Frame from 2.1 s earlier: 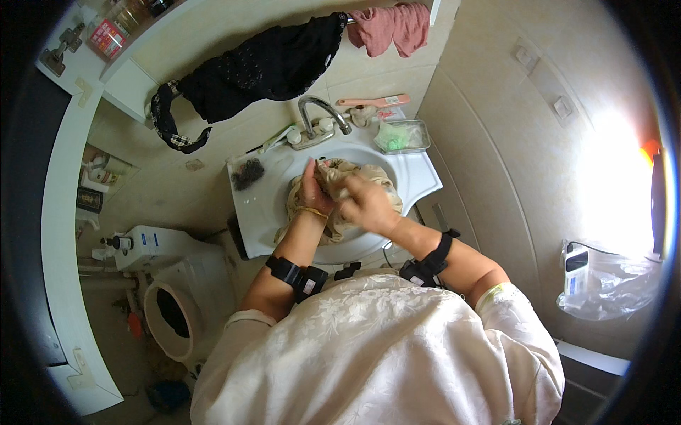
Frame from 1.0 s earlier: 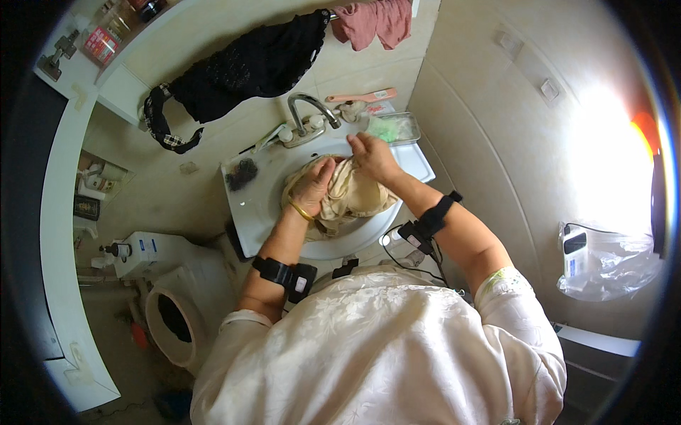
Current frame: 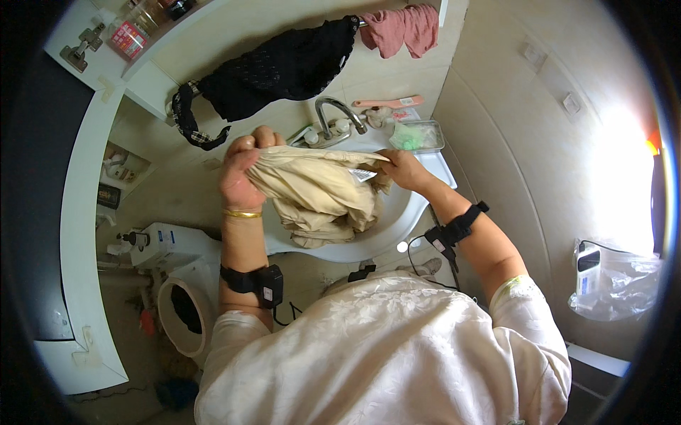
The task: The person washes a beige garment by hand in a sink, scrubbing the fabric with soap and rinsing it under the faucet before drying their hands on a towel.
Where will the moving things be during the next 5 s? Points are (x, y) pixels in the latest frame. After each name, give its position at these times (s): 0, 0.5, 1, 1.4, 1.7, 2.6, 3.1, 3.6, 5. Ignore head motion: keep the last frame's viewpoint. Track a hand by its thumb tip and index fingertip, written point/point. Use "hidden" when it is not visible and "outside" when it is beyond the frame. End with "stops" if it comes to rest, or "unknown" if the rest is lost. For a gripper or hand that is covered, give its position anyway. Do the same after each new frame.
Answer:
beige garment: (321, 191) (348, 192) (371, 208) (375, 209) (373, 213) (380, 205) (377, 213) (370, 214) (371, 213)
left hand: (247, 155)/(241, 159) (292, 175)/(286, 169) (346, 213)/(343, 197) (350, 203)/(358, 198) (345, 203)/(354, 202) (356, 204)/(362, 203) (355, 202)/(362, 204) (355, 203)/(363, 200) (355, 201)/(363, 198)
right hand: (382, 167)/(377, 158) (436, 151)/(435, 156) (450, 175)/(460, 173) (417, 205)/(419, 186) (427, 218)/(426, 201) (438, 157)/(433, 144) (436, 151)/(438, 148) (381, 210)/(377, 199) (385, 197)/(387, 191)

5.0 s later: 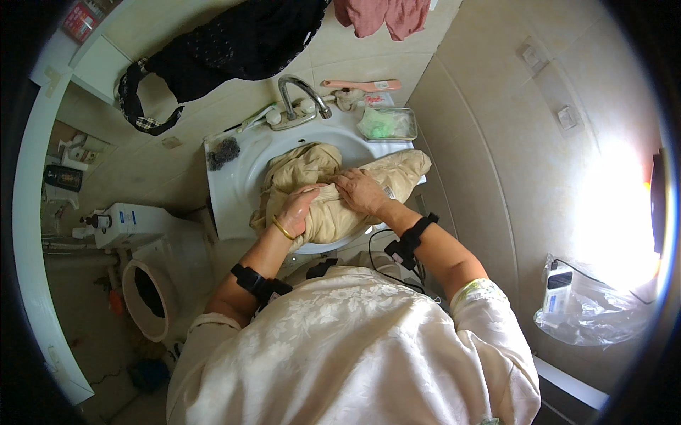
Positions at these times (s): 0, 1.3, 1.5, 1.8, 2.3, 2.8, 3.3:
beige garment: (330, 202) (322, 192) (301, 192) (301, 189) (281, 194) (313, 192) (315, 198)
left hand: (313, 189)/(321, 186) (313, 163)/(331, 163) (318, 164)/(335, 163) (310, 161)/(325, 159) (308, 156)/(332, 160) (279, 168)/(286, 162) (278, 157)/(303, 157)
right hand: (346, 185)/(349, 178) (344, 175)/(345, 166) (327, 181)/(333, 167) (315, 180)/(321, 173) (303, 180)/(310, 170) (358, 148)/(352, 150) (316, 180)/(315, 166)

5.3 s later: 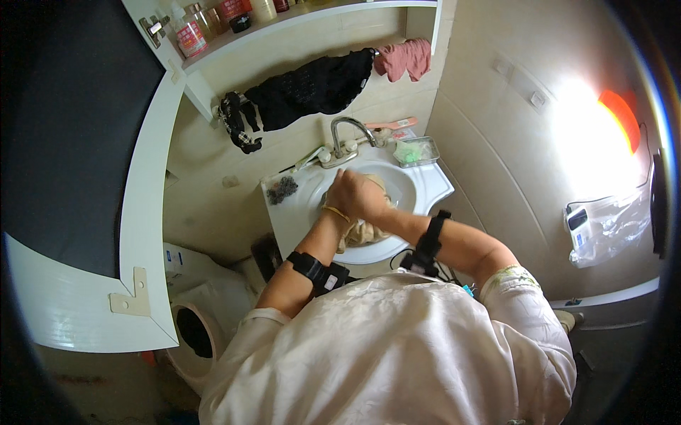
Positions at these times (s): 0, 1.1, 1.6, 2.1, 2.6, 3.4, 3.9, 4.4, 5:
beige garment: (360, 218) (361, 210) (370, 199) (365, 219) (370, 202) (372, 201) (372, 198) (371, 197) (369, 208)
left hand: (372, 193)/(364, 182) (335, 171)/(348, 173) (348, 165)/(369, 167) (354, 169)/(368, 174) (352, 188)/(361, 187) (352, 193)/(361, 187) (350, 183)/(363, 180) (346, 178)/(359, 176) (349, 162)/(358, 162)
right hand: (347, 186)/(353, 185) (359, 185)/(362, 178) (341, 181)/(349, 183) (358, 159)/(367, 165) (414, 162)/(420, 167) (425, 158)/(427, 157) (388, 143)/(373, 160) (377, 158)/(377, 153) (350, 153)/(356, 163)

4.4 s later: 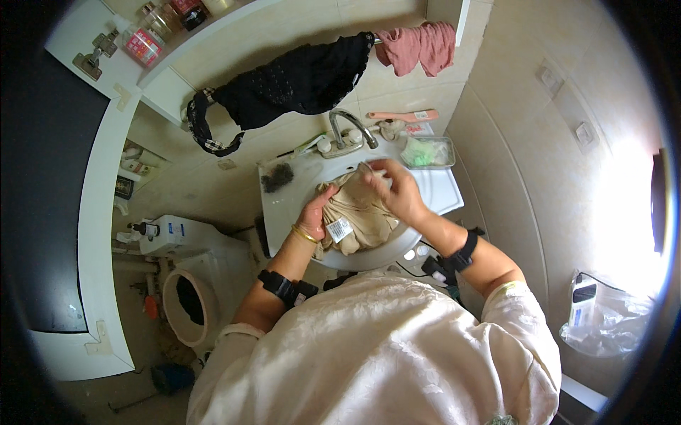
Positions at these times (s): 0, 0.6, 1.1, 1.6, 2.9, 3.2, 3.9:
left hand: (330, 187)/(347, 184) (340, 165)/(354, 163) (328, 178)/(346, 176) (351, 175)/(367, 172) (331, 183)/(351, 181) (331, 182)/(346, 185) (333, 178)/(353, 178)
right hand: (368, 170)/(372, 160) (341, 156)/(349, 167) (328, 184)/(340, 185) (349, 157)/(359, 166) (324, 209)/(329, 196) (327, 197)/(338, 194) (366, 178)/(361, 173)

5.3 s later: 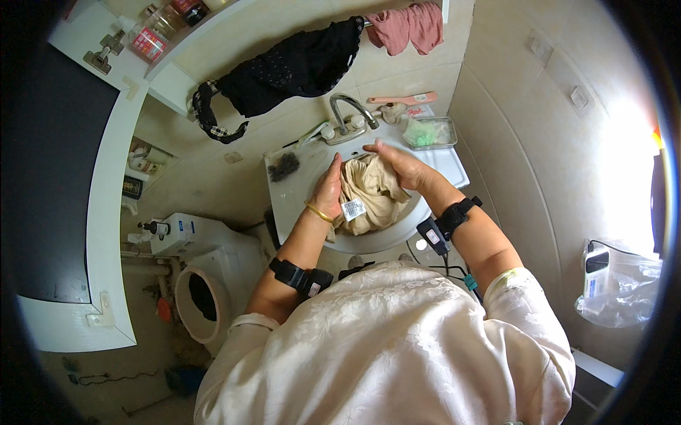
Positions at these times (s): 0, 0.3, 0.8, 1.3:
right hand: (373, 146)/(368, 156) (383, 142)/(377, 151) (326, 184)/(338, 179) (346, 152)/(357, 158)

